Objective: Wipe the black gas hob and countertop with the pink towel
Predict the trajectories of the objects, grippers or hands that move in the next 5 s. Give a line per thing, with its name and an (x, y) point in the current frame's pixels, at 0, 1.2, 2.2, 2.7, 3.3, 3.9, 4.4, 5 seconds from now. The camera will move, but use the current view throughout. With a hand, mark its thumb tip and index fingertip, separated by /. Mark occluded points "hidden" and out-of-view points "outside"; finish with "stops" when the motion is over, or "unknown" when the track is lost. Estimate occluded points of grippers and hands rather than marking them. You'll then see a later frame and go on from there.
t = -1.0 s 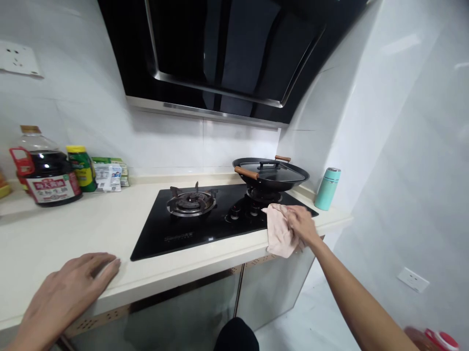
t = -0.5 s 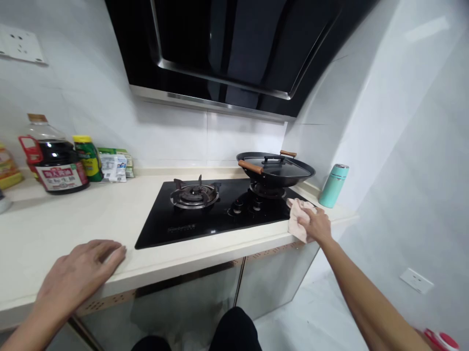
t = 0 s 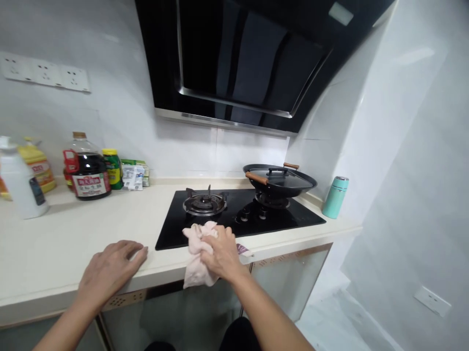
pink towel: (202, 253) (133, 284) outside outside outside outside outside outside
left hand: (144, 250)/(143, 252) (117, 242)/(122, 237) outside outside outside outside outside outside
right hand: (204, 255)/(202, 241) (111, 281)/(113, 266) outside outside outside outside outside outside/(109, 350)

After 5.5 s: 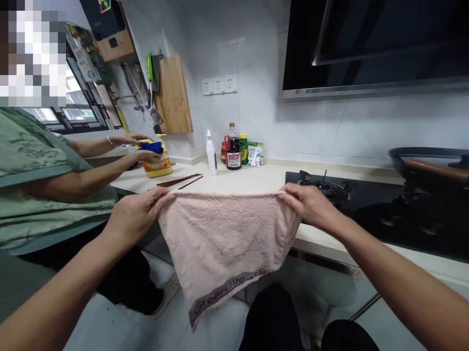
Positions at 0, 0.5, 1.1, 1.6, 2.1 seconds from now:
pink towel: (227, 244) (252, 193) (254, 202) (253, 213) (258, 211)
left hand: (172, 195)/(170, 194) (215, 143)/(212, 147) (222, 168)/(219, 173) (210, 199)/(208, 206) (231, 187)/(226, 189)
right hand: (279, 196)/(282, 203) (287, 142)/(289, 145) (285, 171)/(288, 178) (320, 223)/(319, 231) (347, 229)/(344, 233)

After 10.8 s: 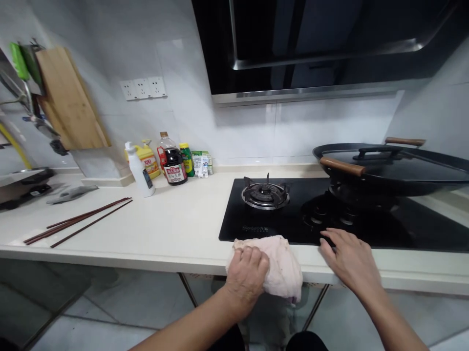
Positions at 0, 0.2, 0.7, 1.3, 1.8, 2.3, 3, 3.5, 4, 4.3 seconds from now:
pink towel: (273, 264) (296, 265) (307, 267) (304, 258) (297, 262) (303, 259) outside (428, 253) (395, 240) (380, 225)
left hand: (263, 272)/(264, 256) (287, 268)/(285, 257) (300, 268)/(299, 262) (291, 261)/(297, 257) (270, 268)/(277, 253) (240, 237)/(236, 229) stops
right hand: (324, 241)/(321, 234) (325, 240)/(321, 234) (326, 236)/(319, 232) (330, 232)/(323, 227) (270, 281)/(275, 245) (280, 276)/(276, 251) (431, 275)/(434, 248) unknown

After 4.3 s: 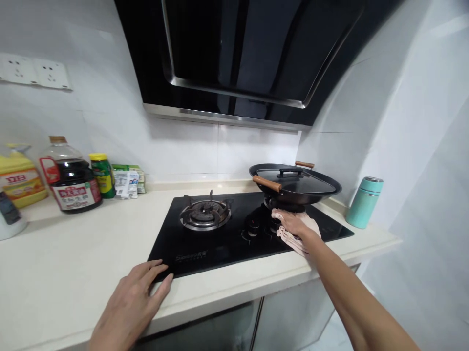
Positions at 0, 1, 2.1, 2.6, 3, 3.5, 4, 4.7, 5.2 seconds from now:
pink towel: (298, 232) (284, 263) (315, 243) (289, 231) (260, 213) (251, 221) (229, 236) (237, 223) (248, 221)
right hand: (279, 218)/(273, 214) (251, 252)/(259, 227) (310, 228)/(306, 229) (275, 219)/(270, 222) (257, 212)/(252, 214) (243, 224)/(239, 223) (234, 251)/(229, 252) (234, 223)/(233, 224) unknown

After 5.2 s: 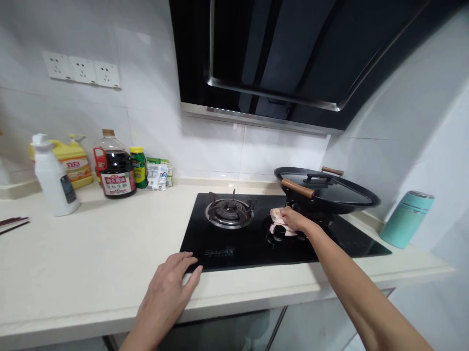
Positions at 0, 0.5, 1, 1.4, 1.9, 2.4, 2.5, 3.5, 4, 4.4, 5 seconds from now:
pink towel: (272, 223) (283, 223) (283, 223) (276, 215) (264, 225) (253, 250) (261, 253) (326, 232) (292, 259) (285, 265) (354, 226)

